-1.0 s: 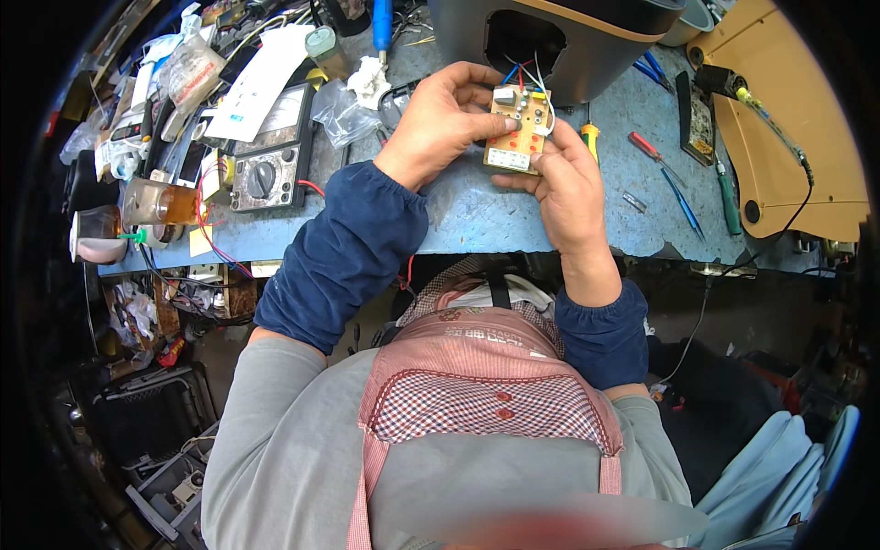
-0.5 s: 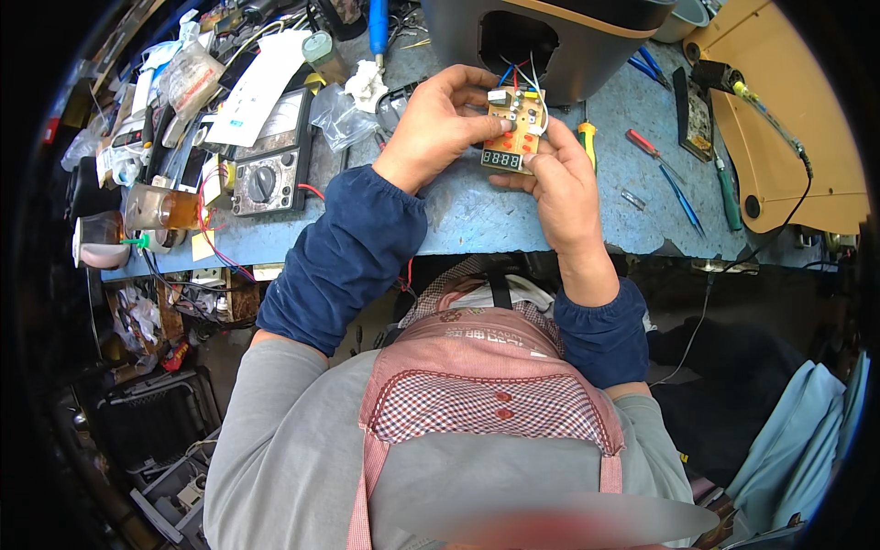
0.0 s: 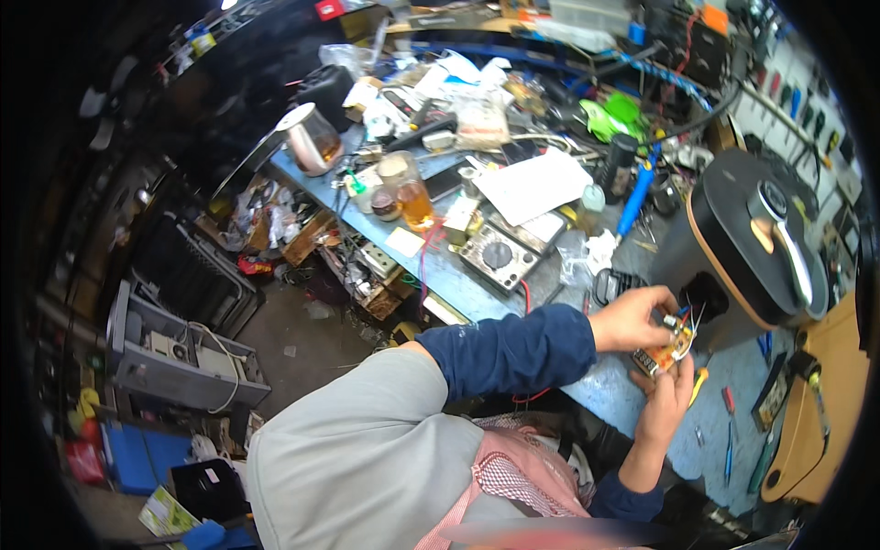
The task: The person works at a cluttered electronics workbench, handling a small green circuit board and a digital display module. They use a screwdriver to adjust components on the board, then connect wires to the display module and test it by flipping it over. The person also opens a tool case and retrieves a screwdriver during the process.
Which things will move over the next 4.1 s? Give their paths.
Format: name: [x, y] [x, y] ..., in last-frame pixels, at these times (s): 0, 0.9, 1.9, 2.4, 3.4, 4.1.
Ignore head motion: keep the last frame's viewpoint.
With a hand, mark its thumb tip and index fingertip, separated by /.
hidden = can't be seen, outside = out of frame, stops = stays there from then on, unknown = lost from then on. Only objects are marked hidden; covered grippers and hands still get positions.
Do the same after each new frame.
yellow circuit board with digital display: [665, 345] [659, 338] [661, 336] [659, 333] stops
left hand: [667, 344]/[670, 315] [660, 338]/[668, 316] [658, 324]/[665, 311] [655, 321]/[661, 315] [663, 309]/[672, 294] [667, 317]/[674, 300]
right hand: [661, 372]/[672, 339] [659, 357]/[668, 321] [663, 357]/[669, 321] [657, 351]/[669, 319] stops

